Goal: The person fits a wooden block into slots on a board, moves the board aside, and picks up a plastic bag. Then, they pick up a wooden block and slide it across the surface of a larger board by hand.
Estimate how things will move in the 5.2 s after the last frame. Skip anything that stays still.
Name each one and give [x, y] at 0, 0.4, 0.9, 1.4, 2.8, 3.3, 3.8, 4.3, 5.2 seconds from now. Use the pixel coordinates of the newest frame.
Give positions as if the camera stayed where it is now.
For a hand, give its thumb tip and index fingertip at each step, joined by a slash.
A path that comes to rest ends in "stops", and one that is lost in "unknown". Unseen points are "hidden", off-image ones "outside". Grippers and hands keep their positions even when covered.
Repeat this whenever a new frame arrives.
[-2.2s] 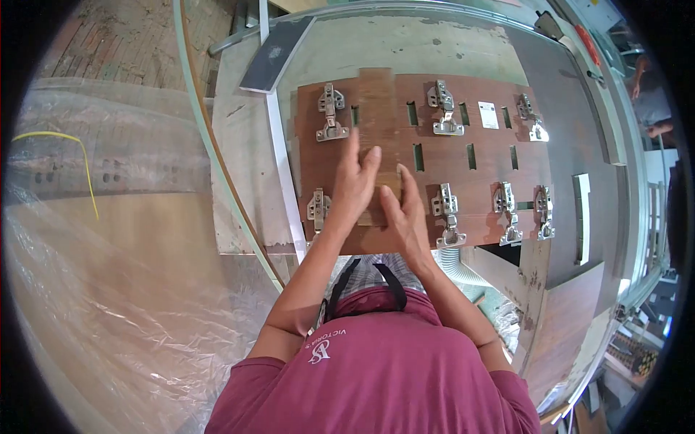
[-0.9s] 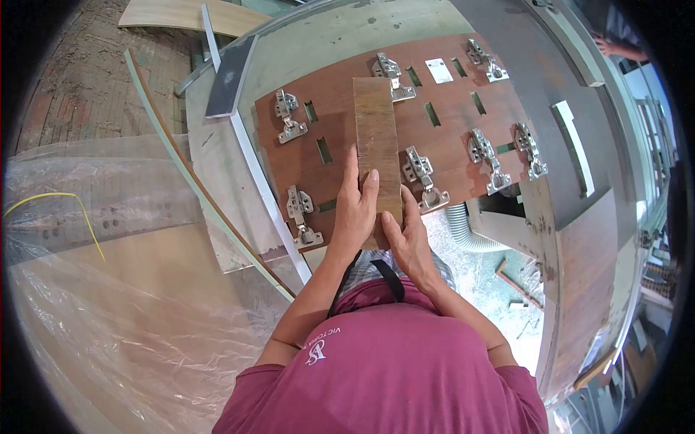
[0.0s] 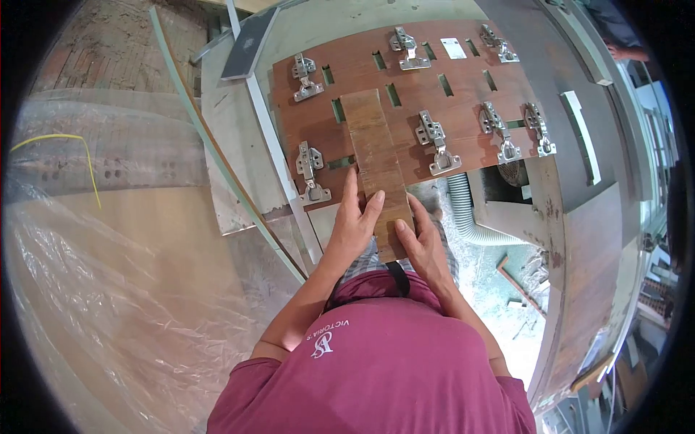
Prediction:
narrow brown laminated wooden block: [378, 171] [385, 180] [452, 191] [482, 198] [565, 180] [550, 86] [525, 69] [462, 76] [352, 102]
left hand: [383, 192]/[358, 165] [392, 198]/[378, 182] [460, 228]/[451, 216] [483, 234]/[469, 217] [558, 195]/[548, 192] [541, 87]/[530, 99] [515, 72]/[510, 88] [452, 88]/[452, 106] [342, 119]/[352, 122]
right hand: [397, 222]/[406, 195] [420, 229]/[419, 195] [476, 242]/[476, 208] [490, 252]/[495, 216] [566, 218]/[570, 193] [565, 133]/[561, 115] [542, 112]/[541, 98] [487, 131]/[487, 105] [391, 142]/[397, 102]

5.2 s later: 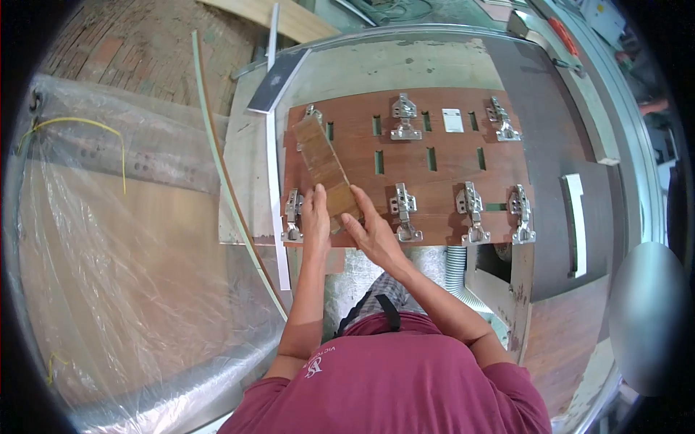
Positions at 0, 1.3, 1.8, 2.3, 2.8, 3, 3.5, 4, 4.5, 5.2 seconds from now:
narrow brown laminated wooden block: [326, 171] [351, 214] [351, 214] [351, 214] [351, 214] [351, 214] [347, 212] [346, 161] [529, 424] [529, 424]
left hand: [317, 184]/[329, 185] [509, 412]/[532, 396] [456, 432]/[475, 425] outside/[426, 433] outside [442, 417]/[450, 405] [346, 222]/[334, 205] [374, 175]/[352, 159] outside/[532, 423] outside/[546, 429]
right hand: [346, 214]/[363, 178] [527, 405]/[535, 386] [464, 433]/[480, 428] outside outside [451, 430]/[465, 422] [412, 410]/[425, 397] outside/[441, 432] outside outside

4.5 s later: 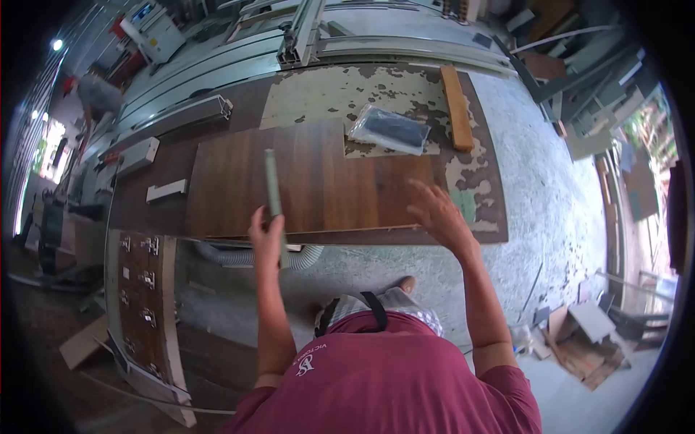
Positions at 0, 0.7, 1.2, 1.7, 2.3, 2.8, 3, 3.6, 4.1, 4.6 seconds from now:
narrow brown laminated wooden block: [274, 204] [320, 185] stops
clear plastic bag with dark contents: [390, 130] [384, 130] [390, 129] [411, 127] [343, 239] [205, 345] [171, 373] [146, 379] [141, 384] hidden
left hand: [280, 216]/[261, 204] [370, 129]/[367, 137] [374, 119]/[377, 127] [381, 108]/[396, 106] [352, 299]/[354, 274] [218, 386]/[214, 361] [184, 401]/[181, 380] [150, 386]/[148, 378] [140, 360]/[138, 361] [155, 297]/[157, 290]
right hand: [411, 211]/[414, 183] [392, 145]/[395, 112] [394, 110]/[403, 113] [414, 103]/[408, 106] [354, 216]/[351, 213] [204, 329]/[204, 319] [179, 348]/[184, 345] [194, 305]/[204, 301] [220, 298]/[223, 301] [416, 182]/[442, 162]

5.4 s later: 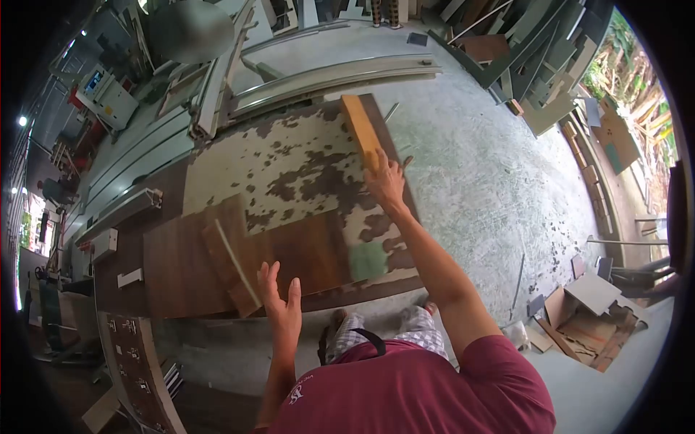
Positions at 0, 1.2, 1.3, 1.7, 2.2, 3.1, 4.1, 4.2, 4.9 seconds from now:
narrow brown laminated wooden block: [231, 269] [231, 269] [231, 269] [231, 269] [231, 269] [231, 269] [237, 256] [260, 267] [302, 268]
orange wooden block: [363, 132] [514, 336] [511, 342] [499, 352] [494, 365] stops
large L-shaped brown board: [217, 264] [217, 264] [217, 264] [217, 264] [217, 264] [217, 264] [217, 264] [217, 264] [239, 266]
left hand: [298, 281]/[277, 263] [524, 249]/[521, 238] [517, 253]/[513, 243] [499, 283]/[492, 273] [521, 298]/[514, 291] [382, 340]/[369, 346] [261, 274]/[242, 294] [285, 267]/[272, 293] [326, 258]/[330, 283]
right hand: [370, 170]/[382, 149] [525, 336]/[520, 338] [521, 342]/[517, 345] [504, 360]/[507, 358] [507, 370]/[507, 368] [526, 257]/[521, 253] [388, 193]/[369, 191] [357, 207]/[334, 204] [337, 232]/[327, 212]

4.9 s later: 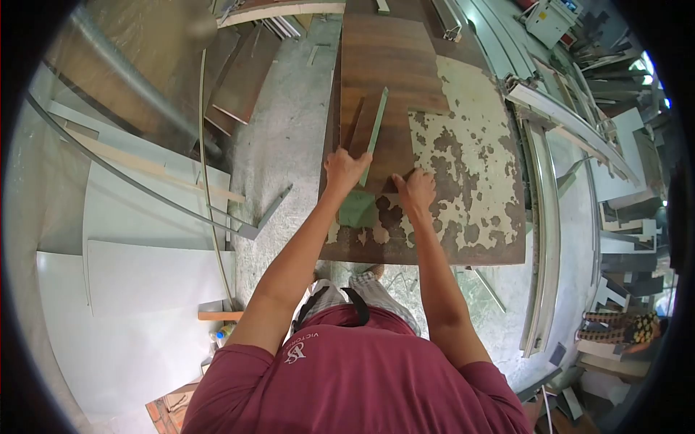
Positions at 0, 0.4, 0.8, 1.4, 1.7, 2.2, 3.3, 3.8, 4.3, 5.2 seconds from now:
narrow brown laminated wooden block: [367, 136] [366, 177] [375, 188] [386, 165] [401, 124] [408, 116] [376, 124] [383, 91] [367, 164] [371, 90]
large L-shaped brown board: [382, 95] [389, 116] [385, 111] stops
left hand: [370, 155]/[346, 158] [363, 206]/[338, 199] [367, 211]/[353, 189] [381, 187]/[376, 165] [398, 140]/[389, 121] [401, 129]/[398, 109] [374, 138]/[368, 120] [378, 102]/[372, 88] [369, 185]/[362, 161] [369, 100]/[360, 88]
right hand: [394, 178]/[416, 175] [396, 219]/[414, 209] [375, 207]/[392, 189] [385, 191]/[397, 173] [403, 143]/[411, 128] [414, 132]/[419, 117] [380, 144]/[387, 129] [386, 107]/[390, 95] [375, 189]/[383, 171] [373, 105]/[379, 94]

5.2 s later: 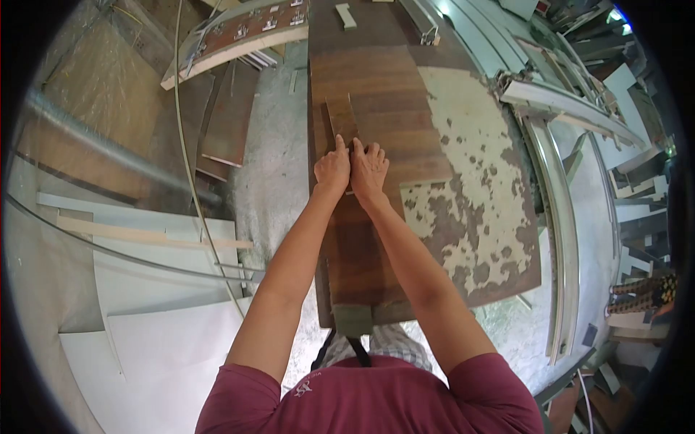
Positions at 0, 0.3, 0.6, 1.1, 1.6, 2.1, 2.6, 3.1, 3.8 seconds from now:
narrow brown laminated wooden block: [346, 141] [351, 141] [364, 193] [375, 252] [388, 160] [397, 130] [387, 241] [416, 188] [422, 124]
left hand: [348, 150]/[336, 136] [354, 152]/[342, 137] [370, 211]/[357, 189] [380, 272]/[367, 245] [393, 174]/[379, 155] [399, 140]/[386, 125] [388, 264]/[375, 239] [417, 208]/[405, 184] [418, 128]/[408, 115]
right hand: [354, 156]/[358, 140] [363, 158]/[365, 140] [378, 214]/[381, 196] [385, 275]/[392, 258] [400, 177]/[403, 162] [407, 145]/[409, 134] [401, 264]/[403, 247] [426, 212]/[430, 195] [425, 135]/[428, 123]

